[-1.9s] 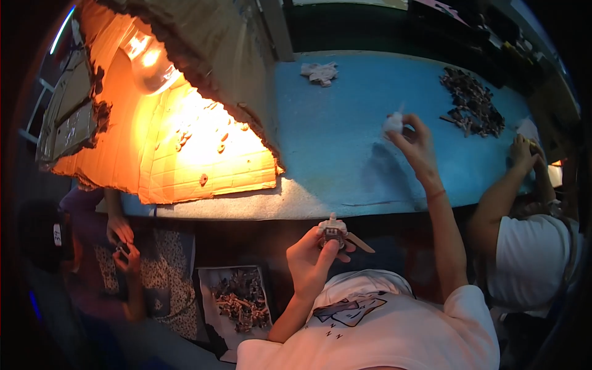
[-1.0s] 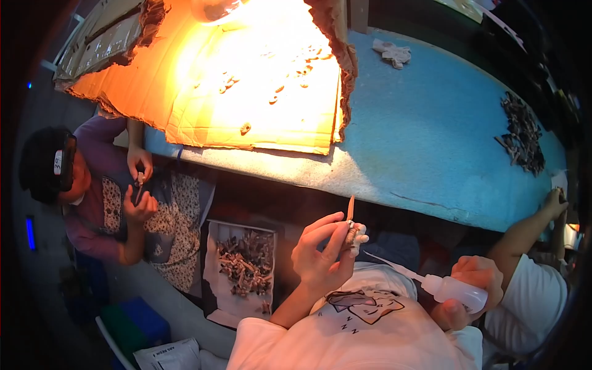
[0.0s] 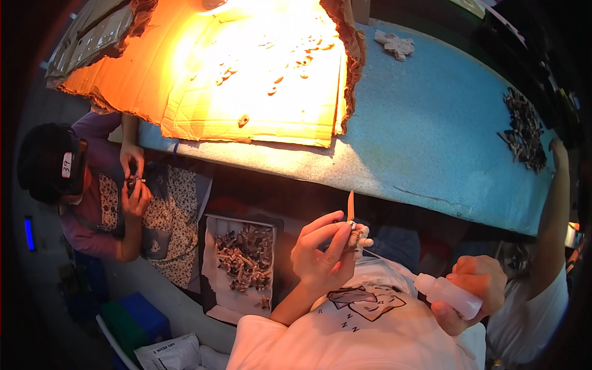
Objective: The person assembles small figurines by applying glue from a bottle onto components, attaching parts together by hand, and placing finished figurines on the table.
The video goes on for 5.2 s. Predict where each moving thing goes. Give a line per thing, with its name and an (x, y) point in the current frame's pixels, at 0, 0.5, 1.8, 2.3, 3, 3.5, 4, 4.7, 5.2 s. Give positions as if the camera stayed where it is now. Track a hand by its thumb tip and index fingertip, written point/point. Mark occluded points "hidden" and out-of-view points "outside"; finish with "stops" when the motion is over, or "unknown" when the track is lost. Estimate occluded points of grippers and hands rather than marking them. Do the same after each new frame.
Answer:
translucent glue bottle with long nozzle: (450, 295) (452, 295) (461, 300) (454, 311) (465, 301) (457, 302) (455, 304) (446, 311) (440, 311)
small gray figurine with sword: (356, 237) (357, 238) (359, 255) (356, 258) (352, 257) (350, 257) (350, 256) (356, 256) (336, 252)
left hand: (357, 237)/(349, 224) (358, 237)/(350, 223) (369, 252)/(358, 239) (364, 252)/(355, 241) (362, 254)/(353, 241) (359, 254)/(350, 241) (358, 253)/(349, 241) (362, 254)/(352, 240) (345, 253)/(332, 235)
right hand: (427, 303)/(452, 281) (426, 305)/(453, 282) (438, 315)/(460, 288) (430, 335)/(454, 299) (444, 311)/(465, 287) (434, 312)/(454, 291) (433, 312)/(454, 291) (421, 324)/(443, 301) (411, 323)/(437, 298)

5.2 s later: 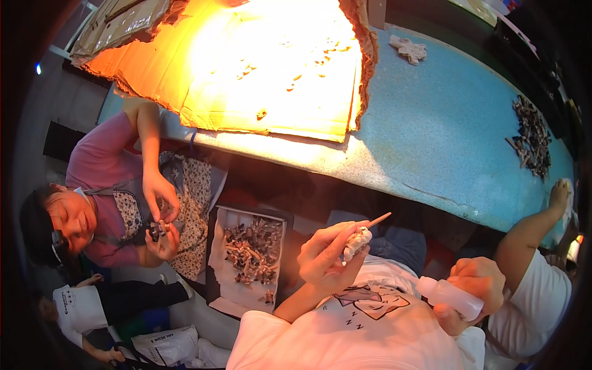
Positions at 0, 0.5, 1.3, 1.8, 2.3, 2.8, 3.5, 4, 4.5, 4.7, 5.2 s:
translucent glue bottle with long nozzle: (452, 297) (451, 297) (453, 292) (486, 237) (465, 210) (270, 220) (319, 177) (353, 167) (390, 177) (403, 179) (414, 184)
small gray figurine with sword: (356, 242) (359, 242) (360, 243) (287, 196) (228, 165) (238, 161) (172, 131) (181, 121) stops
small gray figurine with sword: (158, 229) (158, 229) (158, 229) (158, 229) (158, 229) (158, 229) (158, 229) (158, 229) (158, 229) (158, 229) (249, 253)
left hand: (363, 244)/(354, 226) (366, 244)/(357, 225) (366, 244)/(358, 228) (294, 205)/(287, 198) (230, 172)/(222, 165) (235, 168)/(226, 161) (178, 130)/(172, 127) (223, 218)/(245, 228) (290, 263)/(293, 257) (269, 311)/(265, 295) (255, 241)/(243, 235)
right hand: (426, 308)/(449, 285) (428, 307)/(449, 286) (432, 300)/(448, 281) (503, 242)/(493, 214) (479, 206)/(473, 179) (249, 227)/(285, 192) (317, 167)/(333, 157) (358, 152)/(360, 142) (407, 161)/(389, 160) (420, 166)/(400, 161) (431, 167)/(423, 186)

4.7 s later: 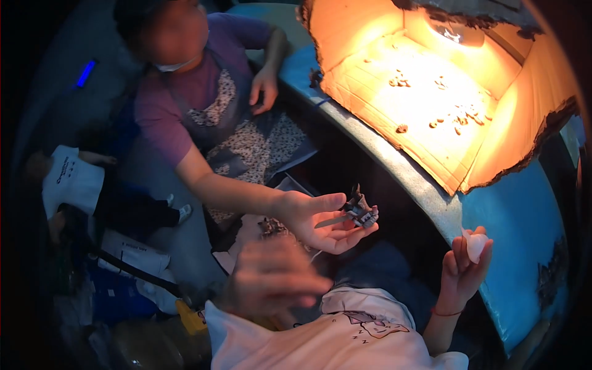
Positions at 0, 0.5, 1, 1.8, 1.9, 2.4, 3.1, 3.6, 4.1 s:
translucent glue bottle with long nozzle: (475, 246) (477, 255) (494, 308) (459, 337) (453, 337) (446, 324) (439, 323) (429, 329) (427, 328)
small gray figurine with sword: (360, 211) (360, 203) (388, 239) (388, 275) (387, 275) (386, 273) (381, 273) (375, 275) (372, 276)
left hand: (322, 298)/(332, 280) (349, 227)/(338, 215) (397, 262)/(402, 239) (403, 280)/(398, 274) (401, 282)/(395, 278) (402, 272)/(396, 269) (394, 272)/(390, 270) (392, 275)/(385, 271) (391, 276)/(387, 272)
right hand: (492, 242)/(480, 231) (495, 248)/(483, 259) (509, 317)/(501, 294) (436, 338)/(463, 328) (429, 339)/(457, 329) (428, 322)/(451, 314) (421, 321)/(446, 316) (413, 325)/(439, 322) (408, 324)/(436, 321)

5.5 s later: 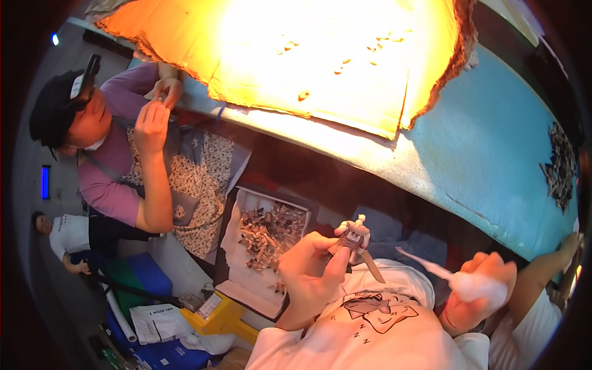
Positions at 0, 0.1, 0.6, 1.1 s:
translucent glue bottle with long nozzle: (477, 288) (488, 263) (453, 215) (408, 199)
small gray figurine with sword: (352, 239) (354, 232) (304, 226) (300, 222)
left hand: (348, 245)/(342, 241) (344, 245)/(341, 236) (293, 237)/(297, 223) (292, 238)/(297, 223)
right hand: (469, 302)/(480, 264) (495, 280)/(488, 247) (455, 233)/(444, 203) (406, 205)/(399, 180)

